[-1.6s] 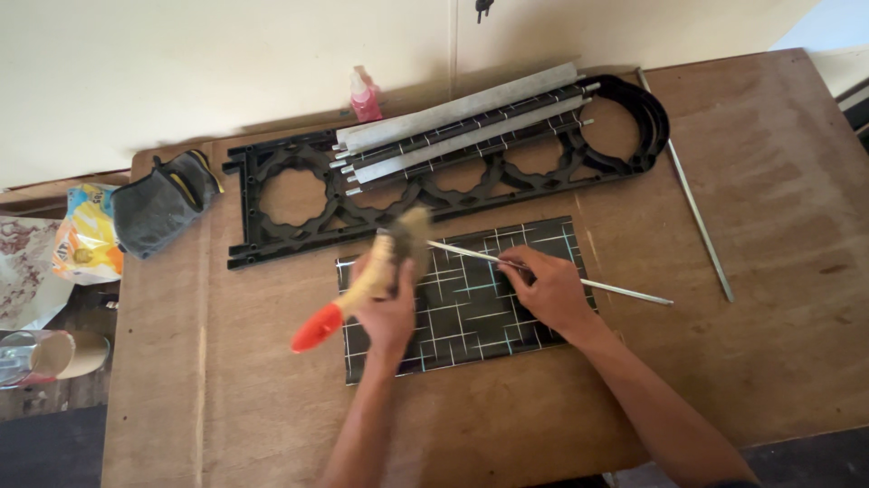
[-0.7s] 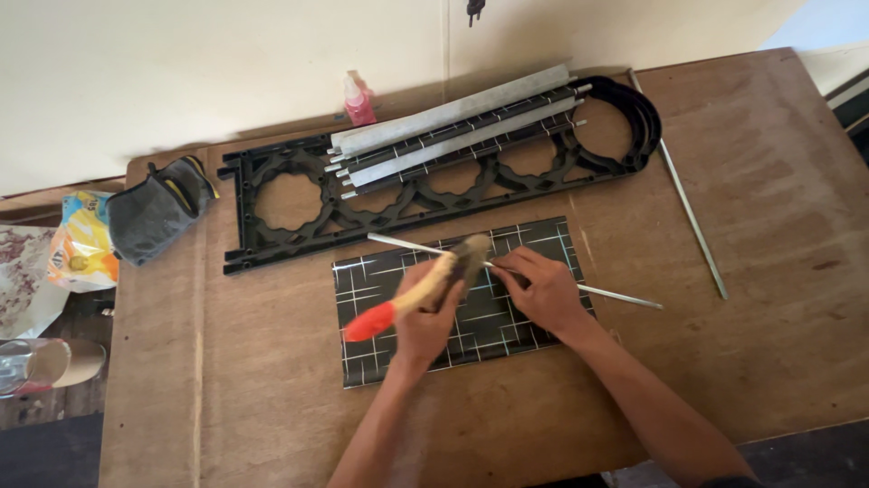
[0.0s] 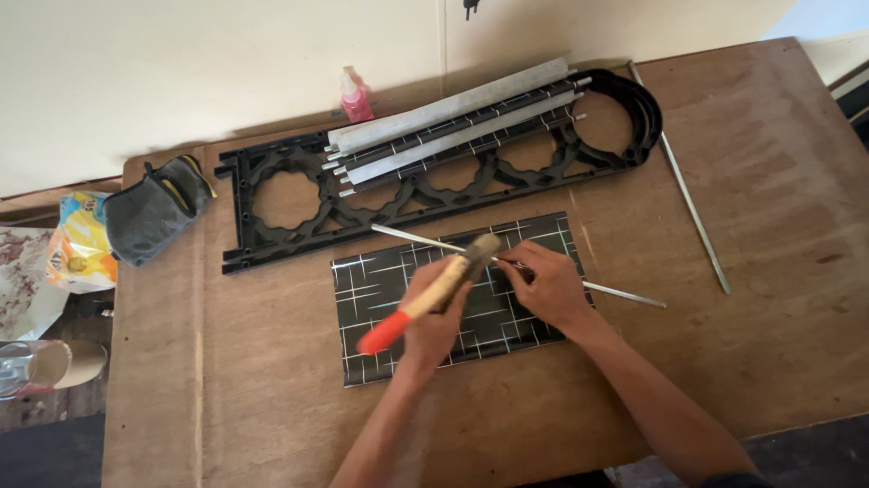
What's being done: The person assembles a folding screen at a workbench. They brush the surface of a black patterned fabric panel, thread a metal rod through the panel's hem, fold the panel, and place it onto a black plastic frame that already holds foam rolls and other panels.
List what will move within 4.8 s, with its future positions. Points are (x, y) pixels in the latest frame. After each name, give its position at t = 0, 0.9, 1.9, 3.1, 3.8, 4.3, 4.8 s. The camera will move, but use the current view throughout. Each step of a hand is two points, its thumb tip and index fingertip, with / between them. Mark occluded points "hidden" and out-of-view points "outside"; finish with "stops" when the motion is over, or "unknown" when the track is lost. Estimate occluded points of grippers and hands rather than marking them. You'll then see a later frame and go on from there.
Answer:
wooden paintbrush with red handle tip: (434, 293) (397, 275) (327, 277) (397, 276) (389, 277) (416, 281) (399, 283)
left hand: (463, 282)/(450, 263) (433, 263)/(415, 246) (362, 256)/(332, 245) (435, 265)/(419, 247) (424, 262)/(406, 245) (451, 275)/(435, 254) (435, 271)/(420, 254)

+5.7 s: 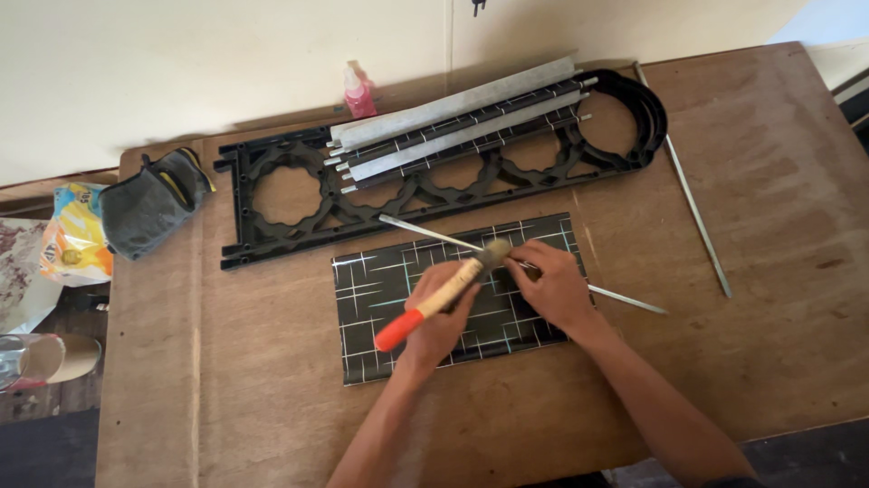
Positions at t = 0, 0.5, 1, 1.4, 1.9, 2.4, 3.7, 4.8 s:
wooden paintbrush with red handle tip: (447, 293) (420, 289) (330, 272) (418, 272) (410, 283) (346, 272) (332, 267) (338, 270)
thin silver metal rod: (523, 264) (520, 265) (525, 264) (521, 267) (517, 264) (528, 268) (518, 284) (577, 225)
left hand: (472, 285)/(462, 265) (458, 279)/(445, 259) (371, 252)/(348, 246) (453, 273)/(441, 251) (449, 277)/(435, 256) (386, 253)/(361, 241) (372, 252)/(350, 246) (382, 253)/(369, 249)
right hand: (504, 262)/(505, 254) (502, 263)/(501, 253) (505, 261)/(505, 254) (500, 266)/(501, 251) (500, 265)/(499, 254) (500, 269)/(500, 257) (497, 281)/(495, 271) (581, 217)/(571, 212)

